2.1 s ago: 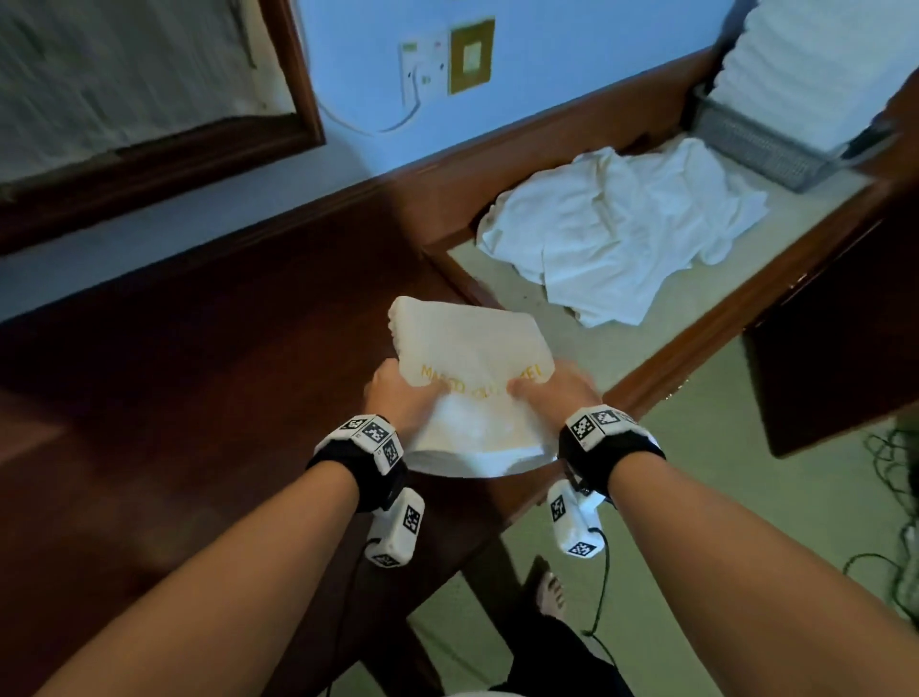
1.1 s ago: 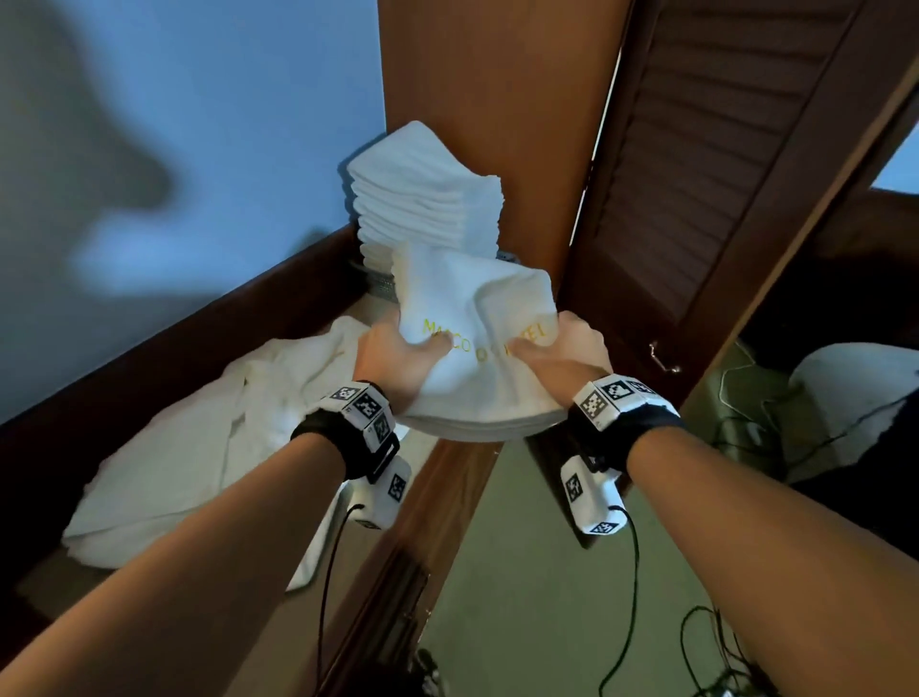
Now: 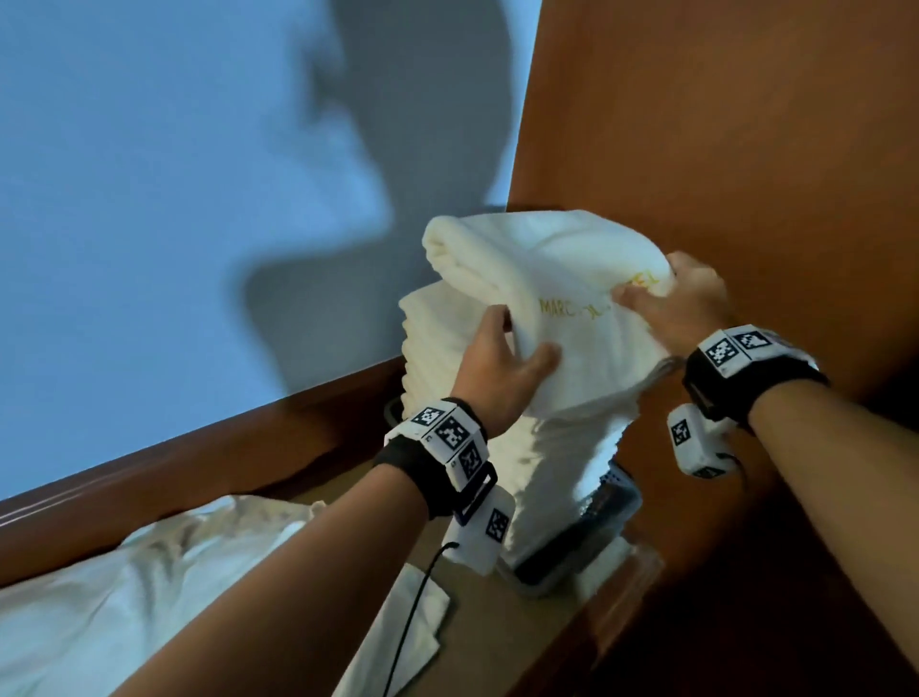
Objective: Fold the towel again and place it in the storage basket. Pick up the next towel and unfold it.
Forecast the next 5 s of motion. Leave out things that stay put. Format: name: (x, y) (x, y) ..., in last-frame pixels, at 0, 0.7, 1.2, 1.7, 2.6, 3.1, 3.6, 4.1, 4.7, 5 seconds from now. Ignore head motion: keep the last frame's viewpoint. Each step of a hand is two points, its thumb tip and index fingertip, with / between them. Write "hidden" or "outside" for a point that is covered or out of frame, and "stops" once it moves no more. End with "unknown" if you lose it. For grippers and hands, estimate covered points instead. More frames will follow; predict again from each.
white folded towel with gold lettering: (557, 295) (595, 301) (597, 272) (587, 282) outside stops
white hotel towel with gold lettering: (122, 596) (122, 596) (122, 596) (122, 596) (122, 596) (122, 596) outside outside outside hidden
left hand: (563, 342)/(530, 319) (533, 370)/(496, 381) (497, 317)/(479, 277) (497, 328)/(473, 293) (142, 554)/(116, 568) outside outside outside unknown
right hand: (617, 286)/(648, 283) (583, 348)/(591, 341) (523, 359)/(530, 323) (519, 357)/(521, 331) (345, 534)/(362, 544) (173, 620)/(190, 629) (134, 593)/(169, 558) (125, 555)/(120, 553) unknown

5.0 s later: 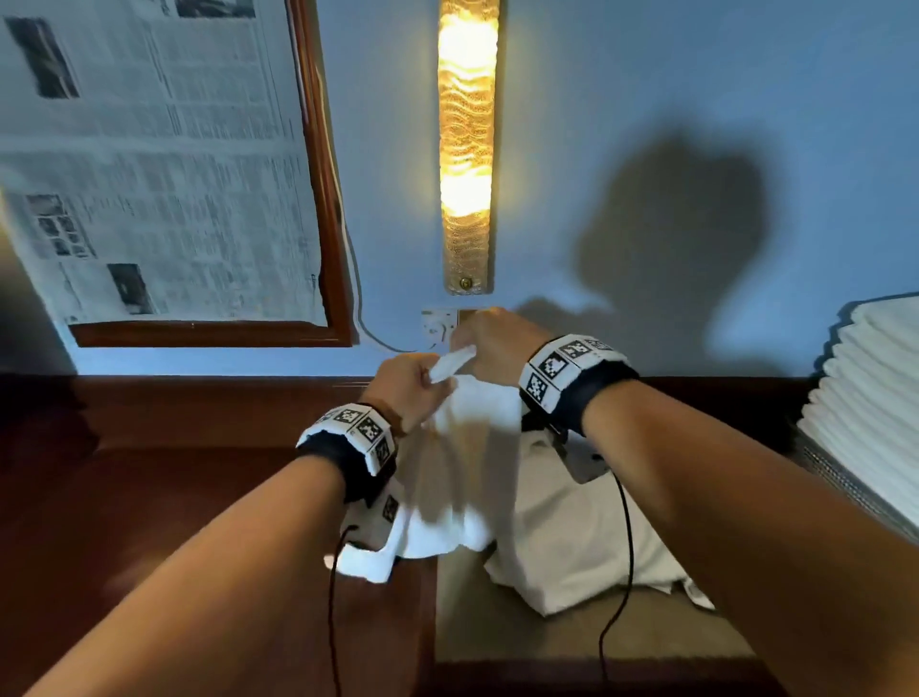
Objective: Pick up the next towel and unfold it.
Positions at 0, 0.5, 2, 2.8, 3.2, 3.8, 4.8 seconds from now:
white hotel towel with gold lettering: (459, 474) (425, 478) (363, 431) (454, 433) (465, 450) (336, 493) (156, 620)
left hand: (455, 381)/(448, 391) (370, 391)/(357, 404) (321, 295)/(331, 333) (426, 288)/(405, 326) (446, 303)/(429, 344) (285, 327)/(289, 371) (40, 331)/(59, 395)
right hand: (460, 366)/(463, 370) (503, 389)/(509, 388) (448, 403)/(462, 418) (478, 378)/(498, 391) (531, 384)/(515, 379) (433, 458)/(448, 467) (373, 591)/(355, 628)

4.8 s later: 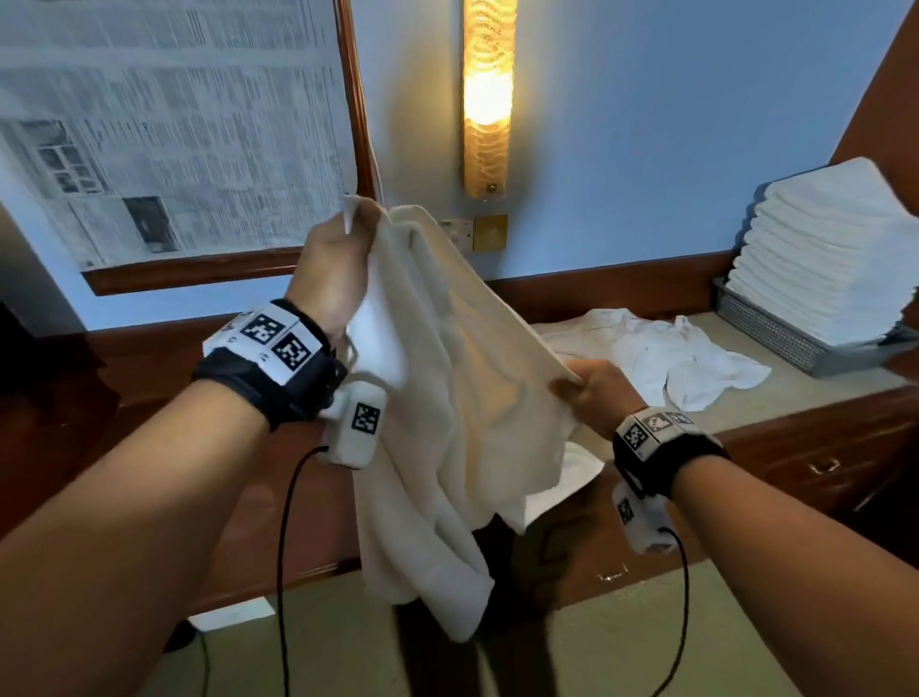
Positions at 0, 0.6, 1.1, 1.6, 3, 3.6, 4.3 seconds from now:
white hotel towel with gold lettering: (452, 402) (496, 454) (508, 426) (339, 393) (308, 440) (351, 446) (256, 479)
left hand: (378, 192)/(404, 237) (474, 257)/(486, 297) (454, 276)/(467, 283) (181, 104)/(197, 91) (278, 238)/(266, 266) (336, 250)/(338, 283) outside/(8, 247)
right hand: (554, 382)/(556, 400) (550, 341)/(573, 355) (590, 242)/(581, 242) (274, 7)/(256, 7) (273, 214)/(299, 225) (364, 305)/(347, 302) (436, 470)/(446, 484)

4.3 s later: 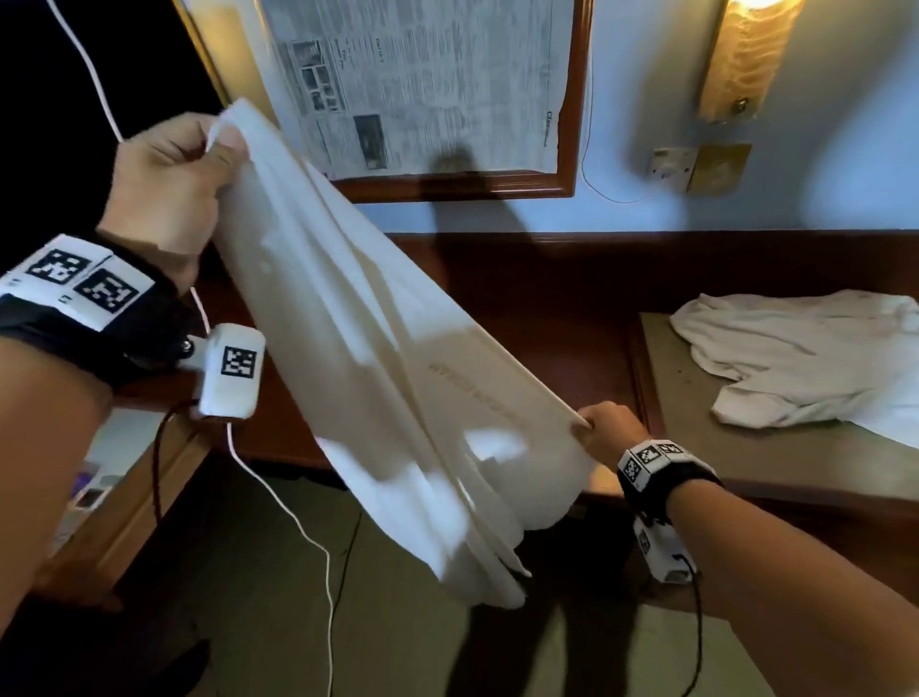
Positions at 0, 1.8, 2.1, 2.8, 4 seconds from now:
white hotel towel with gold lettering: (409, 388) (403, 385) (383, 405) (376, 437) (397, 426)
right hand: (577, 430)/(584, 447) (579, 532)/(587, 532) (617, 507)/(617, 501) (395, 210)/(388, 214) (411, 250)/(417, 254)

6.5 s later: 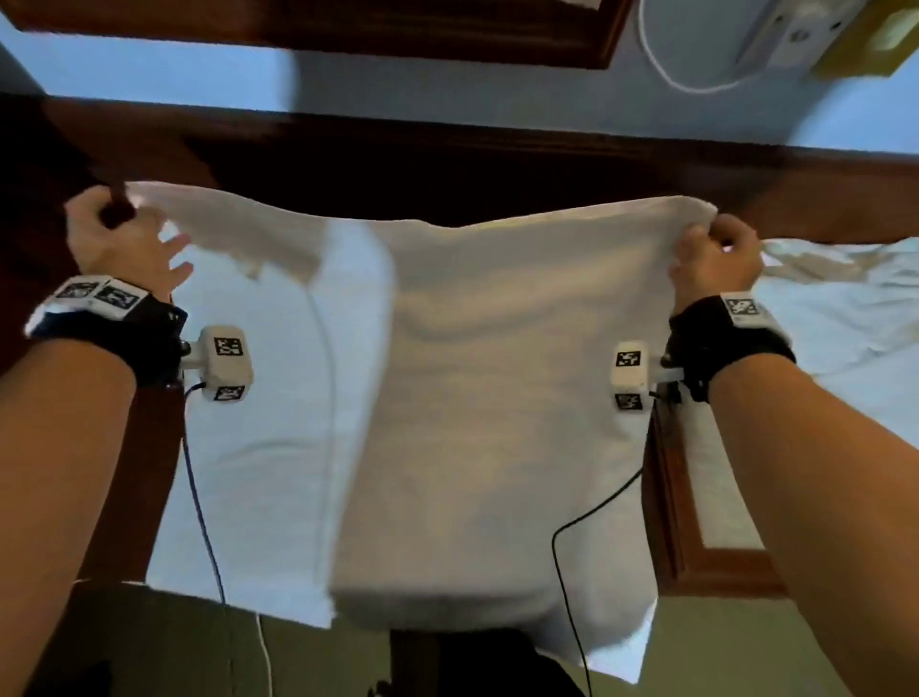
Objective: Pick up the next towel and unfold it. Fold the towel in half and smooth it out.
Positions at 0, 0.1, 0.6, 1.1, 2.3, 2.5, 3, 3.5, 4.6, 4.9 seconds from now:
white hotel towel with gold lettering: (416, 417) (423, 420) (415, 394) (404, 392) (398, 392) (395, 402) (387, 417) (380, 408) (387, 409) (387, 412)
left hand: (143, 197)/(130, 193) (247, 275)/(223, 261) (321, 398)/(299, 343) (334, 446)/(306, 394) (321, 520)/(305, 465) (329, 520)/(310, 468) (332, 527)/(310, 476) (331, 526)/(309, 474) (308, 540)/(283, 482) (312, 539)/(282, 477)
right hand: (693, 229)/(706, 220) (618, 294)/(634, 278) (524, 388)/(545, 346) (528, 455)/(562, 411) (499, 512)/(519, 460) (576, 500)/(591, 472) (607, 485)/(609, 495) (558, 520)/(568, 503) (519, 534)/(542, 503) (375, 498)/(384, 478)

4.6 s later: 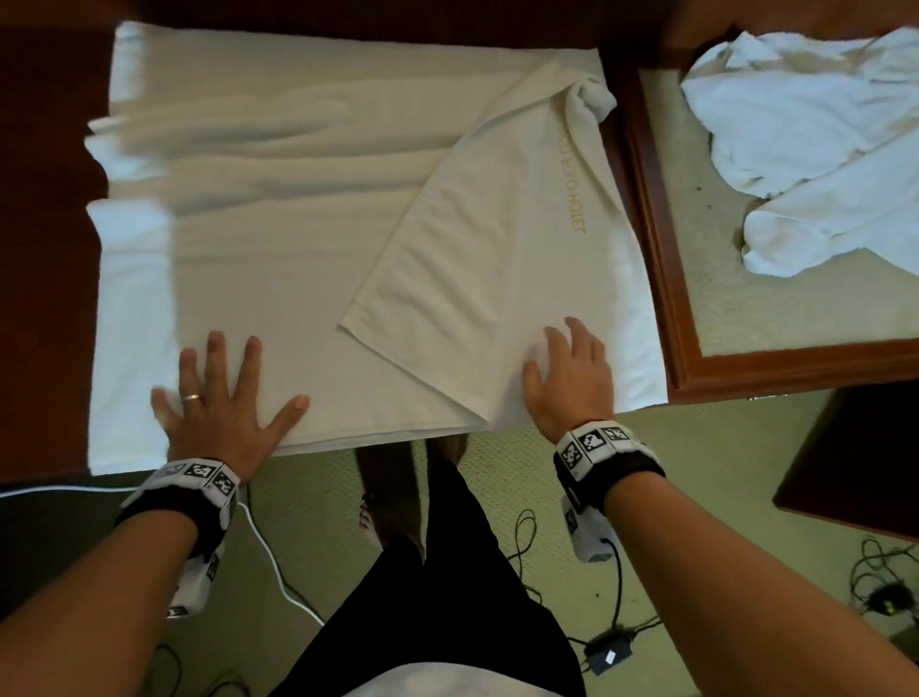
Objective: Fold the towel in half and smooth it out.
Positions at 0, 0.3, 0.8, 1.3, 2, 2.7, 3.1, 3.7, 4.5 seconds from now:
white hotel towel with gold lettering: (366, 244) (366, 250) (357, 245) (371, 258) (377, 246) (377, 232) (384, 255) (390, 287) (394, 218)
left hand: (300, 399)/(254, 348) (303, 398)/(252, 342) (306, 401)/(250, 340) (306, 409)/(254, 348) (344, 426)/(299, 368) (315, 399)/(262, 328) (250, 494)/(280, 411) (123, 468)/(149, 483) (162, 232)/(175, 209)
right hand: (530, 363)/(549, 332) (368, 347)/(374, 327) (610, 359)/(613, 373) (625, 394)/(624, 396) (675, 350)/(679, 351) (528, 345)/(539, 303) (577, 428)/(531, 374) (639, 405)/(621, 404) (605, 208)/(597, 192)

